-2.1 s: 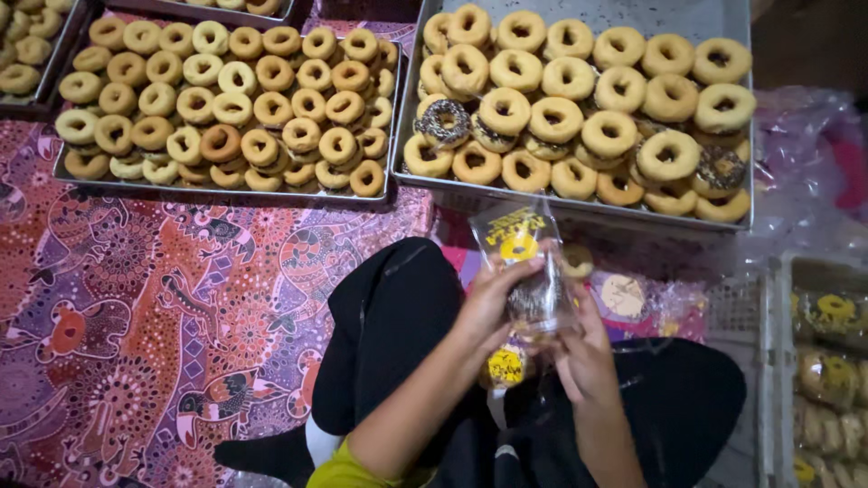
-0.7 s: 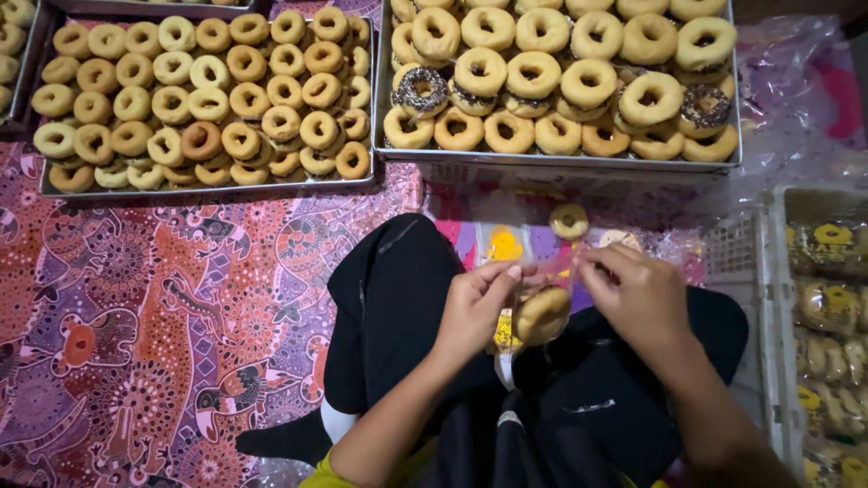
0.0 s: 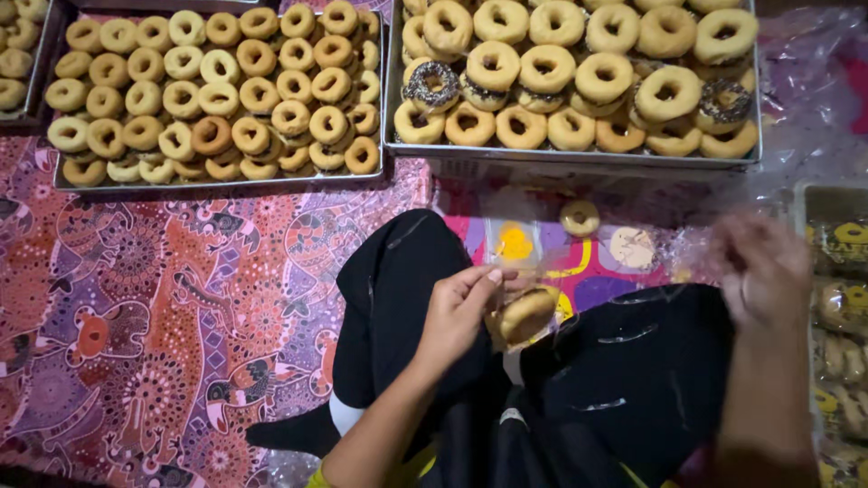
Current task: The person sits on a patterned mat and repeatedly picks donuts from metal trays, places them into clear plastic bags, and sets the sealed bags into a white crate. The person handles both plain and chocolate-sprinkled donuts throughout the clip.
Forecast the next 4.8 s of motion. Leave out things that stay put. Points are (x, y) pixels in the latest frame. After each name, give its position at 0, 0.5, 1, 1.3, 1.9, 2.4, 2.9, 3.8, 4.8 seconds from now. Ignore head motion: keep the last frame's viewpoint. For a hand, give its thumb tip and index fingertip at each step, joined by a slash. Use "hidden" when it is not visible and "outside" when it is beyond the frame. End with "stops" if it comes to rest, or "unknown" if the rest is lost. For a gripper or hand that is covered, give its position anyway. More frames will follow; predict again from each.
donut in clear bag: (526, 316) (572, 361) (511, 366) (436, 263) (572, 218) stops
chocolate-sprinkled donut: (492, 65) (492, 65) (492, 65) (492, 65) (492, 65) (492, 65) (478, 62) (540, 243) (567, 363)
clear bag with yellow logo: hidden hidden hidden hidden hidden hidden (349, 227) (533, 209) (563, 366)
left hand: (495, 277)/(514, 276) (549, 347)/(558, 335) (506, 302)/(525, 290) (406, 297)/(407, 297) (492, 256)/(487, 231) (482, 248)/(477, 222) (332, 217)/(350, 206) (535, 214)/(537, 193) (559, 352)/(566, 347)
right hand: (715, 228)/(719, 218) (583, 314)/(590, 301) (522, 351)/(516, 337) (474, 292)/(472, 290) (571, 220)/(589, 216) (481, 230)/(489, 223) (503, 122)/(488, 98) (572, 256)/(554, 236) (633, 296)/(655, 247)

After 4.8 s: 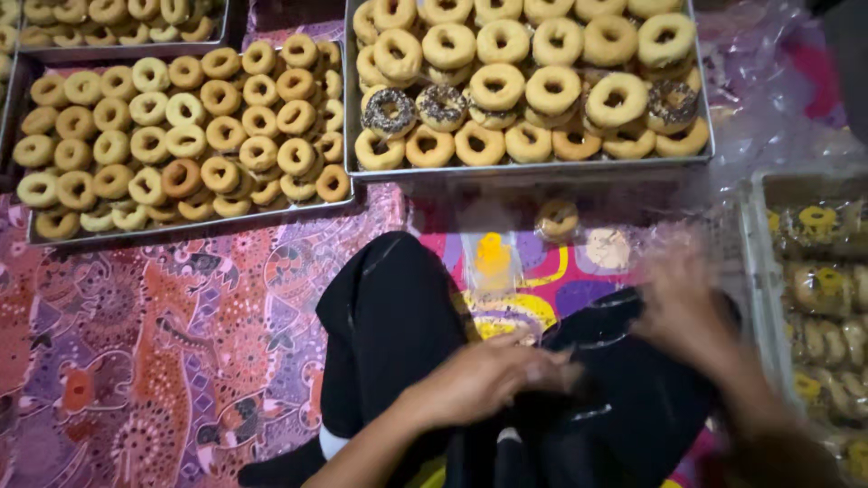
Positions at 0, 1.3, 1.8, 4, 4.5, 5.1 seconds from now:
chocolate-sprinkled donut: (542, 373) (570, 214) (511, 217) hidden hidden hidden
clear bag with yellow logo: (542, 373) (568, 216) (512, 219) hidden hidden hidden
left hand: (537, 359)/(545, 353) (559, 209)/(531, 217) (498, 220)/(508, 212) unknown
right hand: (610, 293)/(627, 242) (574, 212)/(588, 212) (562, 236)/(553, 239) (856, 400)/outside outside (748, 276)/(763, 250)

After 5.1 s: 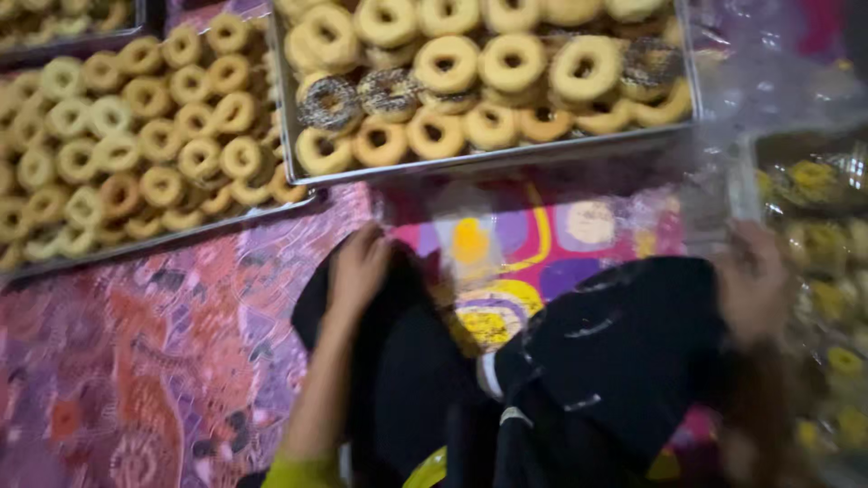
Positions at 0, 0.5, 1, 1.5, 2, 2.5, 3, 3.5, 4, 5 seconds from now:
chocolate-sprinkled donut: (586, 68) (586, 68) (586, 68) (590, 69) (537, 267) (493, 251) (523, 346) (499, 391) (367, 304) (528, 208)
clear bag with yellow logo: hidden hidden hidden (389, 224) (457, 216) (491, 257) (518, 341) (495, 387) (362, 303) (528, 208)
left hand: (382, 247)/(379, 236) (449, 247)/(436, 225) (456, 257)/(437, 220) (377, 218)/(399, 211) (426, 201)/(462, 194) (496, 259)/(494, 245) (502, 313)/(517, 316) (481, 360)/(505, 349) (352, 337)/(350, 336) (450, 254)/(435, 220)
right hand: (719, 257)/(732, 229) (467, 215)/(467, 203) (443, 221)/(446, 212) (544, 165)/(522, 141) (562, 266)/(543, 230) (511, 300)/(534, 251) (532, 344)/(524, 321) (506, 415)/(495, 387) (420, 300)/(418, 297) (440, 236)/(445, 235)

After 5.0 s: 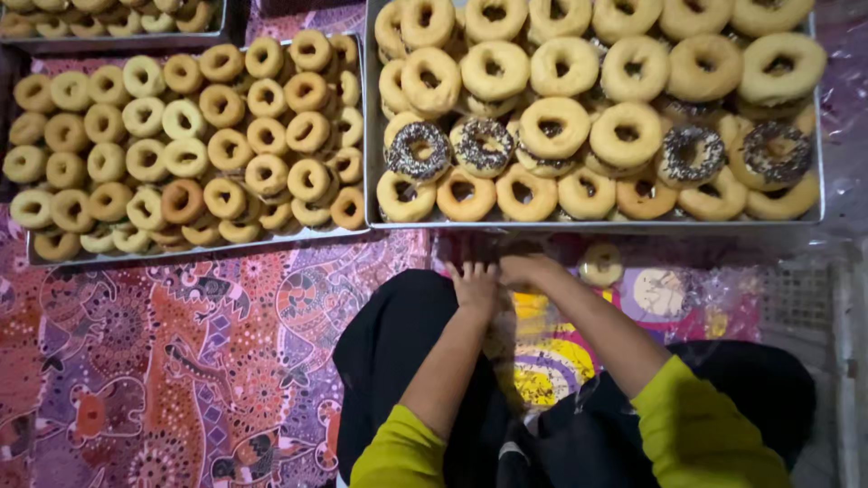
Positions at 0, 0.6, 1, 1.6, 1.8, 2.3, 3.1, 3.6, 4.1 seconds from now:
chocolate-sprinkled donut: (553, 129) (563, 130) (559, 357) (583, 355) (602, 438) (527, 407) (441, 371) (611, 268) (609, 270)
clear bag with yellow logo: hidden (448, 278) (509, 296) (585, 371) (608, 447) (527, 411) (440, 371) (611, 268) (609, 270)
left hand: (506, 296)/(495, 257) (423, 262)/(446, 251) (466, 256)/(505, 248) (574, 354)/(523, 322) (579, 390)/(587, 372) outside (410, 393)/(406, 387) (512, 300)/(497, 260) (499, 295)/(490, 261)
right hand: (500, 277)/(504, 275) (576, 163)/(569, 126) (596, 350)/(560, 317) (608, 395)/(624, 370) (645, 406)/(644, 392) (666, 447)/(662, 388) (471, 370)/(471, 376) (614, 265)/(643, 258) (522, 276)/(520, 271)

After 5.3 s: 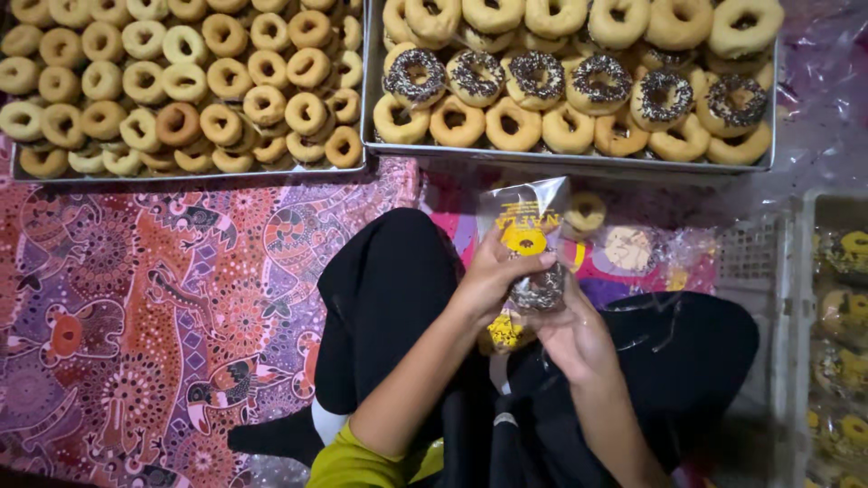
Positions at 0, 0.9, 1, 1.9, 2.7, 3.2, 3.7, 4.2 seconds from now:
chocolate-sprinkled donut: (536, 286) (591, 421) (583, 416) (519, 375) (548, 242) (581, 238) (783, 423) hidden
clear bag with yellow logo: (528, 247) (577, 399) (593, 388) (518, 370) (546, 244) (551, 237) (671, 408) hidden
left hand: (540, 255)/(529, 212) (570, 372)/(576, 361) (560, 382)/(572, 373) (513, 316)/(537, 305) (524, 255)/(517, 240) (544, 235)/(550, 235) (621, 354)/(664, 406) (537, 321)/(575, 319)
right hand: (572, 283)/(549, 262) (594, 367)/(602, 346) (620, 335)/(632, 317) (518, 381)/(518, 371) (555, 255)/(555, 252) (597, 288)/(635, 239) (700, 471)/(713, 402) outside

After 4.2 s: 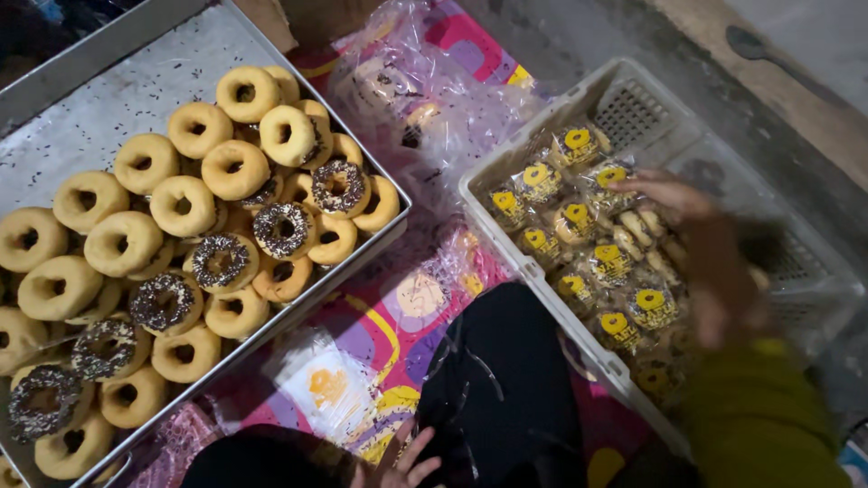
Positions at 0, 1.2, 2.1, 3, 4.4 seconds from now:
chocolate-sprinkled donut: (338, 186) (338, 186) (338, 186) (338, 186) outside
clear bag with yellow logo: hidden hidden hidden (203, 434) outside
left hand: (357, 460)/(388, 420) (309, 481)/(351, 447) (305, 416)/(262, 391) (171, 450)/(195, 418) outside
right hand: (622, 184)/(617, 174) (678, 262)/(703, 248) (279, 392)/(277, 378) (311, 236)/(329, 161) outside

